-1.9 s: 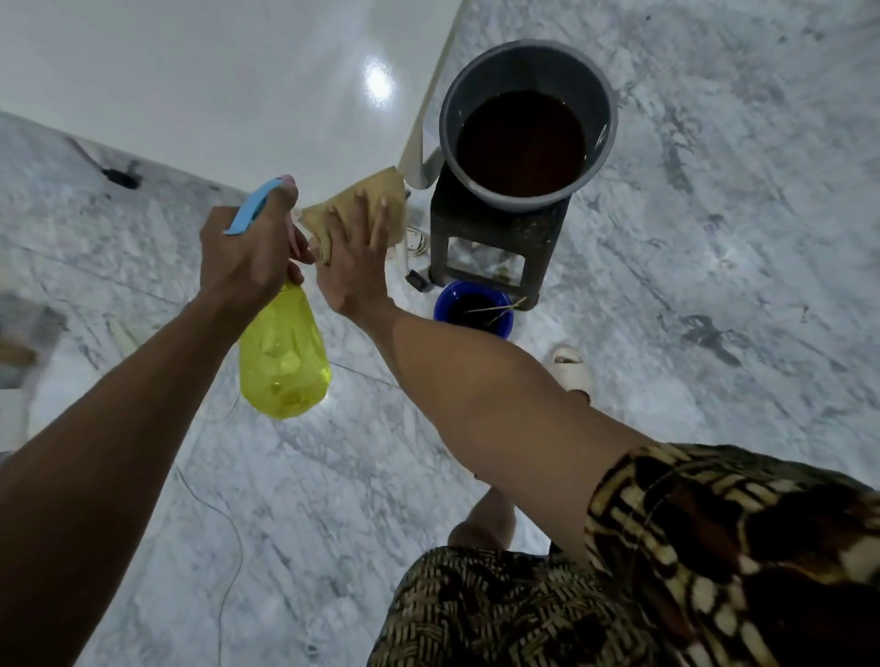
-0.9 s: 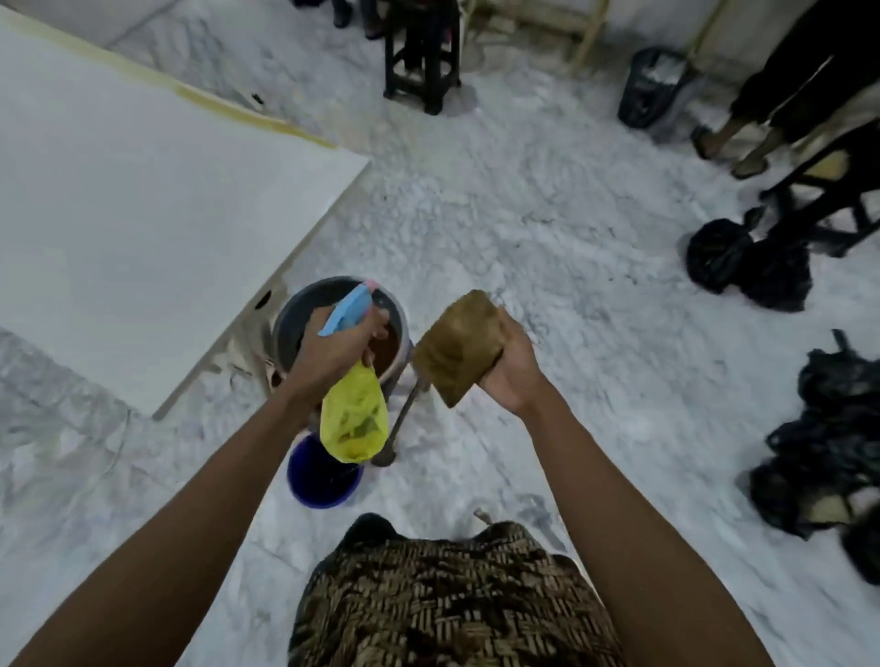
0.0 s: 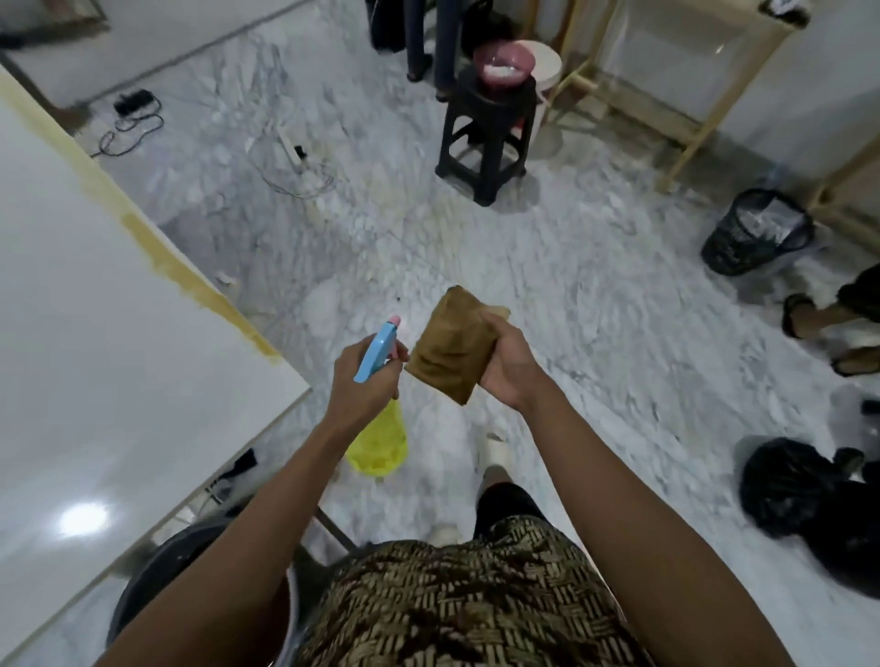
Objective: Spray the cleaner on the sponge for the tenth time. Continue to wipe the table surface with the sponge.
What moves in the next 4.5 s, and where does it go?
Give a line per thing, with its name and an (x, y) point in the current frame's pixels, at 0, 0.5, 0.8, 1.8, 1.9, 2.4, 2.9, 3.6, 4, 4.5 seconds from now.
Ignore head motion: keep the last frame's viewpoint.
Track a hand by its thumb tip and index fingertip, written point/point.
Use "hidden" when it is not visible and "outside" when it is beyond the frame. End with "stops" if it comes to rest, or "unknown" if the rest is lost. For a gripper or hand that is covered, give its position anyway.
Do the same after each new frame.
yellow spray bottle with blue trigger: (377, 424) (333, 230) (253, 176) outside outside outside outside outside outside outside
tan sponge cloth: (452, 344) (354, 156) (251, 107) outside outside outside outside outside outside (2, 99)
left hand: (395, 366)/(403, 364) (307, 177)/(322, 176) (223, 127)/(237, 129) outside outside outside outside outside outside outside
right hand: (480, 313)/(456, 321) (369, 116)/(349, 134) (259, 65)/(242, 93) outside outside outside outside outside outside (6, 114)/outside

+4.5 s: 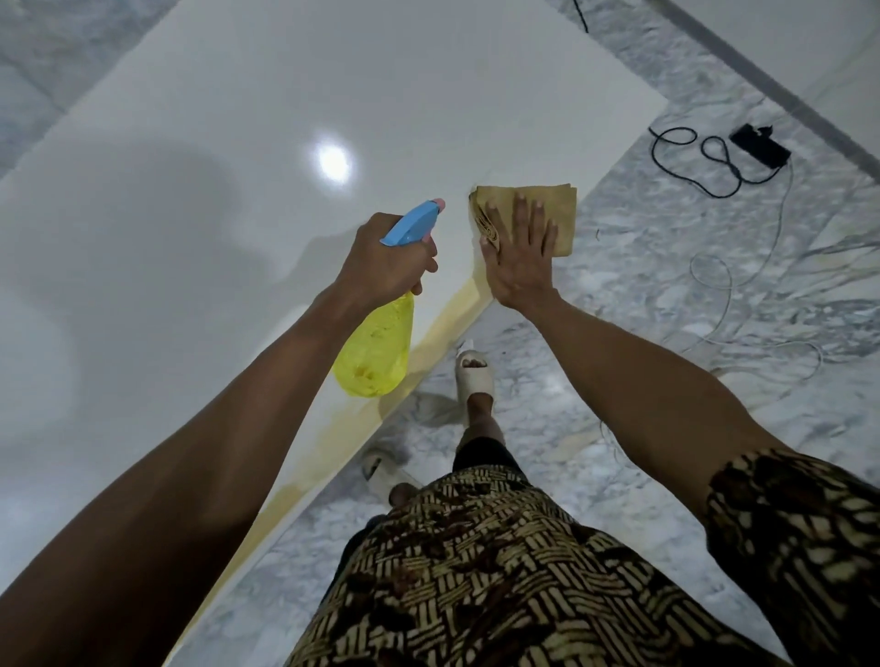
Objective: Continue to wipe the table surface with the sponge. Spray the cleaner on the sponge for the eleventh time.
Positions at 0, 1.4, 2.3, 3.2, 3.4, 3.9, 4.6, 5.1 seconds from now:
yellow spray bottle with blue trigger: (378, 330) outside outside outside outside outside (345, 614) (468, 374)
tan sponge cloth: (524, 220) (322, 450) outside outside outside outside (496, 455) (578, 317)
left hand: (416, 245)/(434, 206) (124, 613)/(136, 564) outside outside outside outside (426, 540)/(446, 519) (566, 309)/(578, 290)
right hand: (489, 241)/(499, 208) (291, 475)/(293, 439) outside outside outside outside (581, 435)/(502, 414) (644, 283)/(593, 289)

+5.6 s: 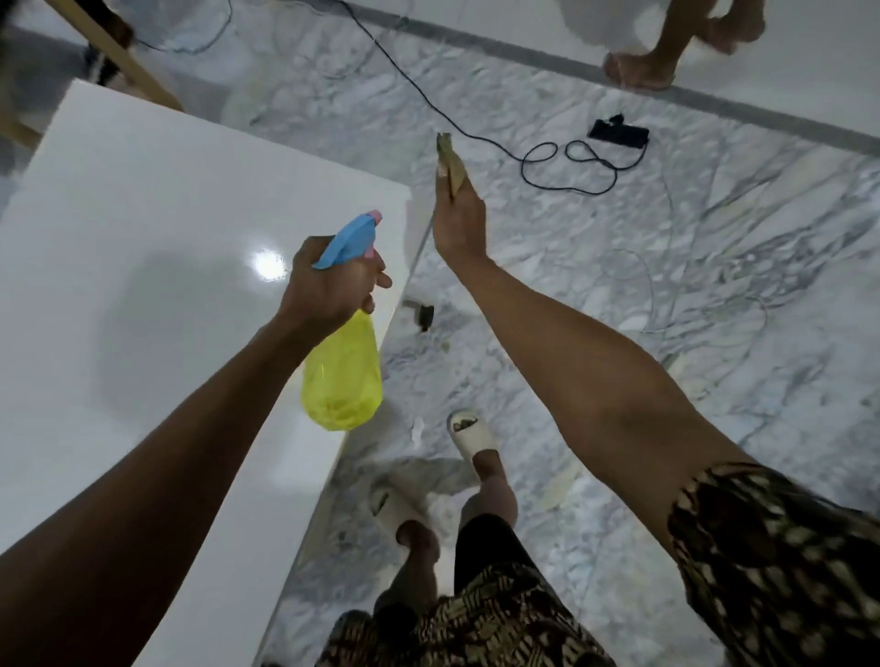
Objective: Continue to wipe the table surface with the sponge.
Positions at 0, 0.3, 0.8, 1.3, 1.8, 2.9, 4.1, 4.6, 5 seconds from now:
yellow spray bottle with blue trigger: (342, 352) (350, 297) (338, 351) (273, 501) outside outside outside outside outside
tan sponge cloth: (450, 165) (416, 201) (403, 237) (360, 332) (303, 471) outside outside outside outside
left hand: (365, 257)/(381, 219) (378, 209)/(385, 208) (365, 269)/(366, 280) (293, 412)/(305, 392) (194, 642)/(204, 633) outside outside outside outside
right hand: (440, 164)/(441, 165) (381, 233)/(387, 208) (359, 285)/(366, 237) (324, 367)/(326, 336) (263, 509)/(268, 471) outside outside outside outside

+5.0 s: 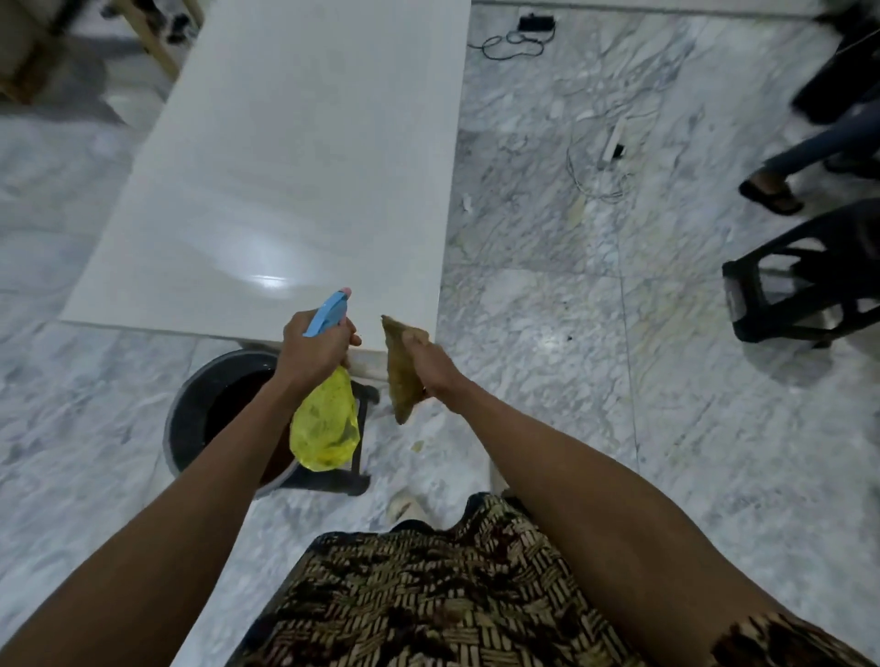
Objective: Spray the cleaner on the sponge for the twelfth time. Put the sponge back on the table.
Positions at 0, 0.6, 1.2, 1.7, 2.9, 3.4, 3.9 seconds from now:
yellow spray bottle with blue trigger: (325, 407) (325, 379) (170, 539) outside outside outside (43, 131)
tan sponge cloth: (403, 369) (394, 289) (260, 412) outside outside (52, 248) (121, 233)
left hand: (339, 325)/(355, 322) (292, 284)/(297, 255) (114, 456)/(127, 456) outside outside outside (69, 120)/(68, 113)
right hand: (403, 332)/(395, 343) (404, 243)/(387, 257) (250, 370)/(249, 382) outside outside (56, 240)/(76, 240) (99, 244)/(122, 242)

